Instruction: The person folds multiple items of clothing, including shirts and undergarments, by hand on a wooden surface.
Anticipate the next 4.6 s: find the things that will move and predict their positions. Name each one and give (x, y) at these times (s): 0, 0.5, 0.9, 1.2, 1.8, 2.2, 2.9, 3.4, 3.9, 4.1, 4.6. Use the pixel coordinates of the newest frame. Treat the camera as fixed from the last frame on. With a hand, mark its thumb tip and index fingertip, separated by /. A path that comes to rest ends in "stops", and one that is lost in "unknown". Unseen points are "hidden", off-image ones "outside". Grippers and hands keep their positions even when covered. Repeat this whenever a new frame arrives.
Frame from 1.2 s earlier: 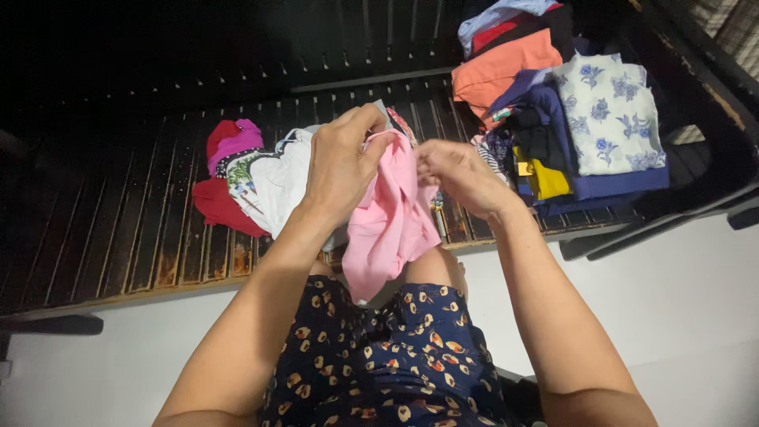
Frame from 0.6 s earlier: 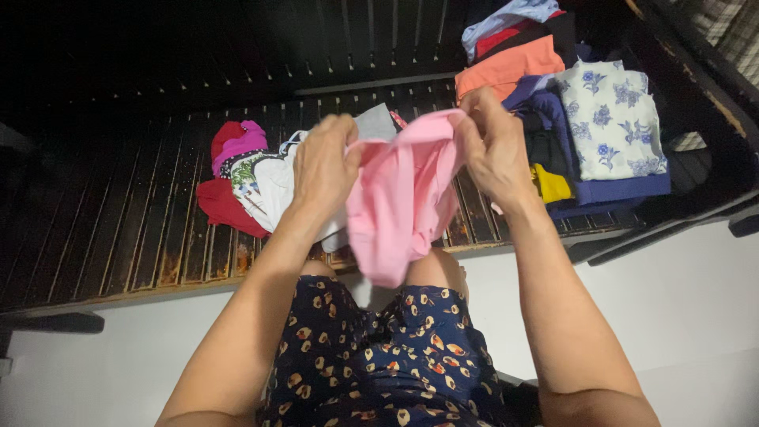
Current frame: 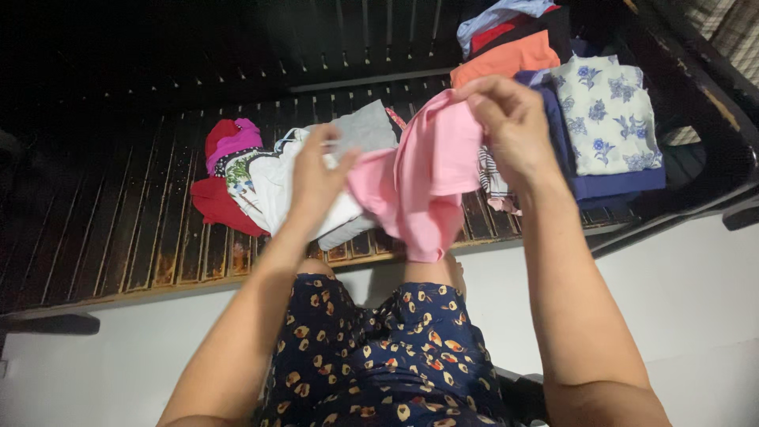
pink garment: (421, 176) (418, 172) (386, 170) (397, 170) (393, 194) (395, 218) (435, 211) (416, 227) (421, 236) (418, 233) (421, 241)
left hand: (356, 157)/(340, 136) (402, 120)/(389, 98) (339, 87)/(324, 62) (300, 93)/(304, 84) (342, 127)/(335, 134) (369, 147)/(355, 134) (416, 211)/(414, 179) (392, 169)/(388, 147) (387, 178)/(402, 178) (380, 158)/(393, 166) (413, 196)/(426, 190)
right hand: (471, 99)/(463, 93) (431, 116)/(423, 88) (417, 182)/(411, 169) (472, 125)/(465, 128) (463, 191)/(449, 189) (408, 205)/(400, 165) (447, 138)/(440, 142) (432, 195)/(433, 197) (435, 196)/(428, 181) (430, 187)/(416, 180) (432, 212)/(426, 177)

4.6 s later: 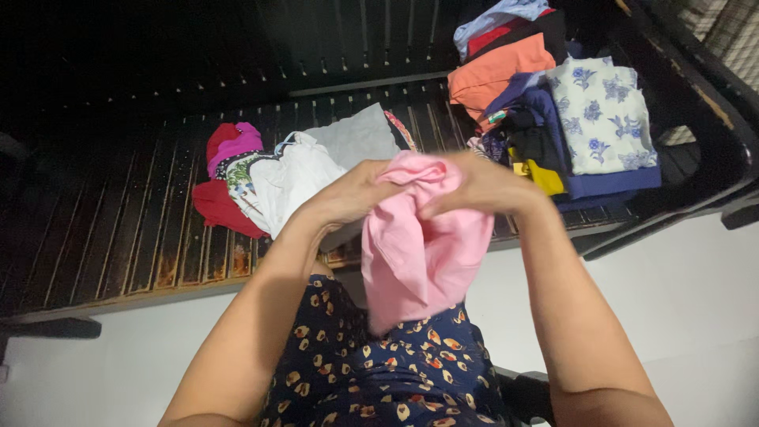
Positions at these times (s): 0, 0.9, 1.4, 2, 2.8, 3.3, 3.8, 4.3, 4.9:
pink garment: (421, 240) (405, 232) (410, 229) (390, 218) (382, 218) (408, 210) (405, 214) (381, 210) (433, 188)
left hand: (413, 195)/(426, 189) (397, 191)/(410, 178) (402, 209)/(413, 188) (375, 166)/(391, 150) (354, 173)/(358, 157) (378, 206)/(374, 187) (384, 193)/(396, 181) (367, 152)/(364, 144) (422, 210)/(415, 207)
right hand: (432, 211)/(426, 177) (441, 178)/(424, 165) (437, 190)/(417, 176) (436, 155)/(439, 137) (438, 209)/(438, 199) (456, 140)/(447, 139) (421, 209)/(412, 157) (432, 225)/(441, 210) (484, 115)/(425, 122)

